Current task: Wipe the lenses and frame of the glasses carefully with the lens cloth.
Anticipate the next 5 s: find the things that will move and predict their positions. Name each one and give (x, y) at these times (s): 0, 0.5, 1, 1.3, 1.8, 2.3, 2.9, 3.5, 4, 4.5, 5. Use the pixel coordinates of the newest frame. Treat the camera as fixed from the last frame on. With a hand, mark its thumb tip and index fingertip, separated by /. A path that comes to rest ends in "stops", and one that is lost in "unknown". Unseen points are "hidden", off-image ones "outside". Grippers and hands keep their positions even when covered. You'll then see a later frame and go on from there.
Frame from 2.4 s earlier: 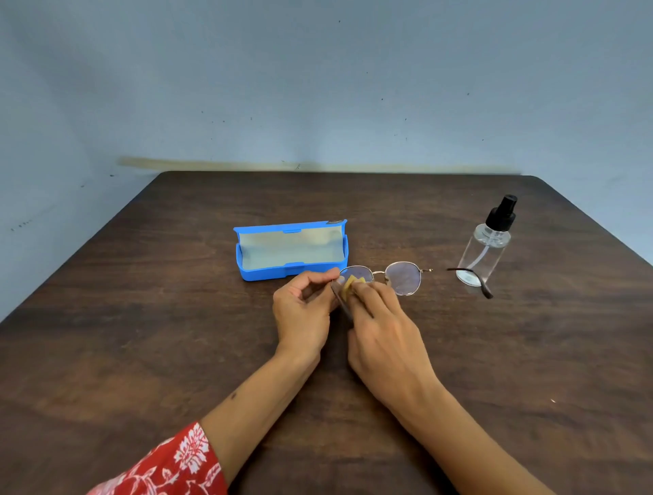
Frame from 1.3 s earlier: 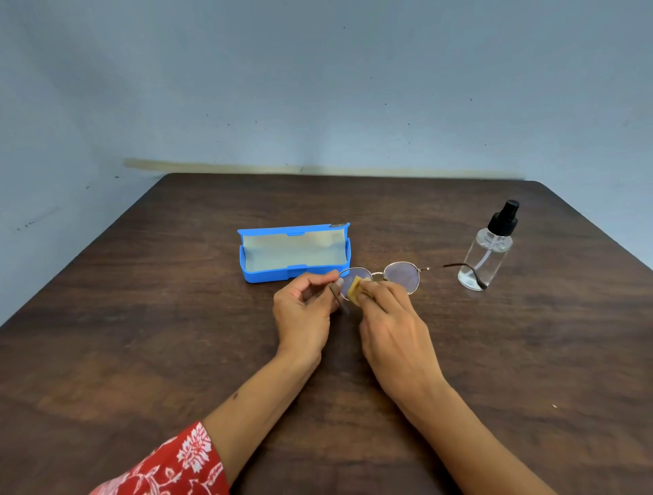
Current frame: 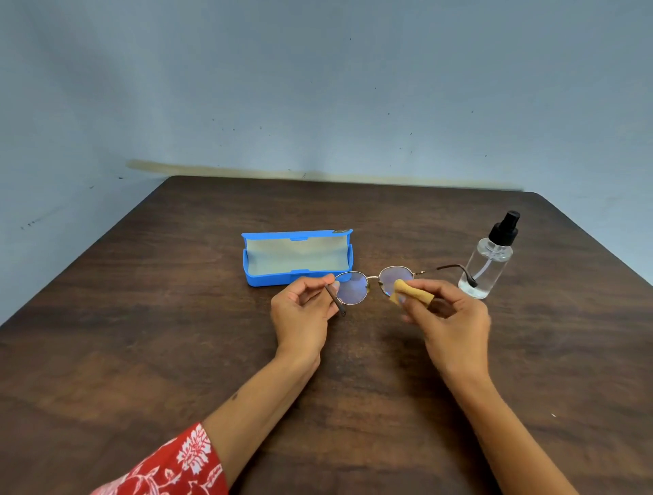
yellow lens cloth: (410, 294) (395, 292) (412, 286) (408, 285) (387, 290) (403, 285) (400, 284) (404, 283) (389, 288) (404, 284) (384, 287)
right hand: (401, 297)/(404, 282) (396, 311)/(394, 295) (413, 312)/(403, 292) (408, 316)/(400, 295) (396, 320)/(380, 293) (413, 314)/(396, 288) (412, 312)/(395, 288) (415, 311)/(399, 286) (399, 311)/(385, 291) (413, 306)/(401, 287) (400, 312)/(383, 290)

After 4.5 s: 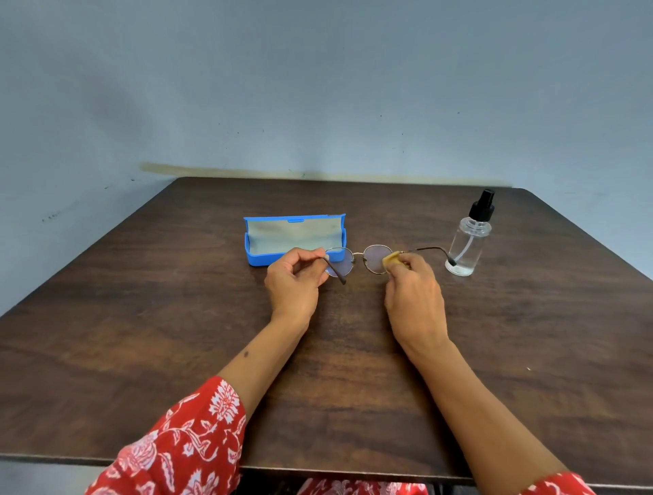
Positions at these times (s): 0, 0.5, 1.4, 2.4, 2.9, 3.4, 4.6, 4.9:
yellow lens cloth: (393, 260) (374, 264) (376, 262) (378, 264) (385, 261) (386, 263) (381, 261) (376, 265)
right hand: (401, 279)/(390, 265) (389, 285)/(374, 267) (387, 285)/(375, 263) (390, 284)/(377, 264) (396, 284)/(383, 262) (397, 283)/(385, 263) (390, 280)/(379, 261) (385, 281)/(375, 264)

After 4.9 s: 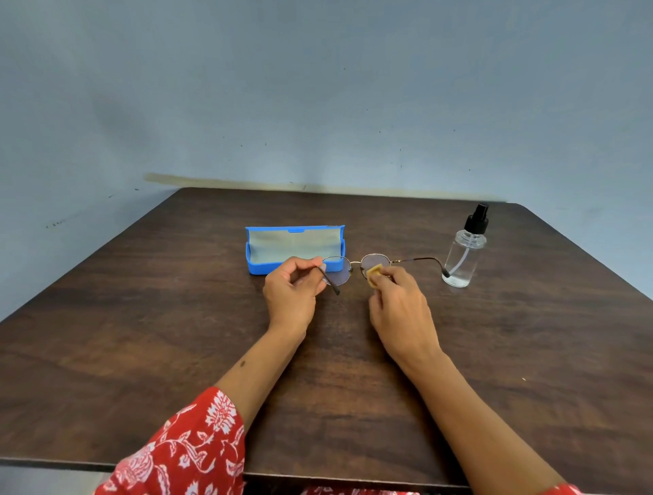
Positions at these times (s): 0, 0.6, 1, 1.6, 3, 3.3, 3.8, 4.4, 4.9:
yellow lens cloth: (374, 275) (377, 272) (373, 273) (378, 272) (385, 271) (383, 272) (379, 272) (376, 272) (390, 272)
right hand: (382, 290)/(373, 274) (384, 291)/(375, 273) (382, 292)/(373, 273) (385, 292)/(376, 275) (394, 293)/(384, 274) (392, 293)/(382, 277) (388, 292)/(377, 274) (386, 291)/(374, 270) (395, 288)/(386, 274)

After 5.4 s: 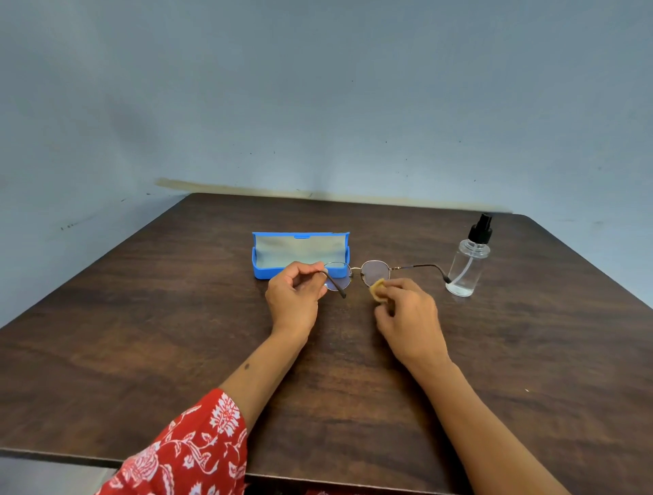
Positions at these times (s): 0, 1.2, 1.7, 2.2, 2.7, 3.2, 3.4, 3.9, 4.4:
metal-framed eyeglasses: (356, 272) (374, 277) (385, 248) (372, 245) (364, 239) (368, 239) (367, 237) (371, 244) (364, 238)
yellow lens cloth: (379, 291) (408, 283) (389, 286) (381, 238) (357, 240) (348, 236) (341, 240) (349, 228) (334, 247)
left hand: (324, 271)/(324, 265) (329, 269)/(338, 278) (346, 237)/(352, 248) (338, 236)/(343, 248) (326, 235)/(332, 244) (328, 238)/(334, 246) (325, 238)/(333, 244) (327, 238)/(334, 248) (322, 235)/(329, 243)
right hand: (388, 303)/(377, 289) (413, 271)/(408, 274) (390, 287)/(391, 275) (377, 249)/(379, 231) (365, 247)/(360, 238) (348, 255)/(353, 236) (347, 255)/(348, 241) (354, 249)/(350, 234) (347, 263)/(340, 247)

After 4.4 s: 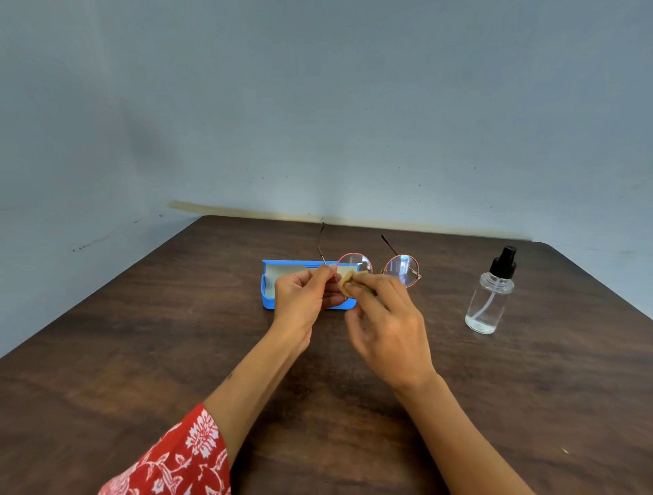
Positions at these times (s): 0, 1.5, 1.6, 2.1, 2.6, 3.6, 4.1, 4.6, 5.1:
yellow lens cloth: (347, 282) (357, 262) (343, 274) (354, 286) (361, 264) (357, 263) (368, 258) (353, 263) (341, 273)
right hand: (361, 299)/(353, 281) (369, 286)/(363, 265) (356, 292)/(347, 273) (369, 292)/(357, 282) (373, 286)/(367, 266) (366, 288)/(361, 264) (376, 287)/(371, 254) (358, 286)/(356, 264) (351, 292)/(347, 273)

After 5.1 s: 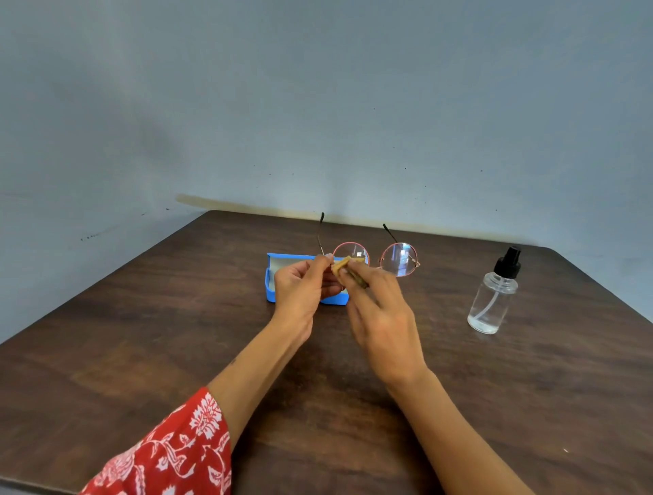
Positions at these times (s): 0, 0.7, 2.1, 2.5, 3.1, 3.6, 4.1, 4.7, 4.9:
yellow lens cloth: (345, 267) (368, 263) (391, 264) (395, 264) (384, 258) (411, 256) (415, 262) (384, 257) (412, 264)
right hand: (355, 286)/(351, 268) (375, 289)/(371, 265) (395, 285)/(389, 258) (400, 286)/(394, 260) (391, 280)/(390, 256) (413, 274)/(414, 250) (415, 279)/(415, 254) (390, 283)/(385, 259) (411, 280)/(410, 255)

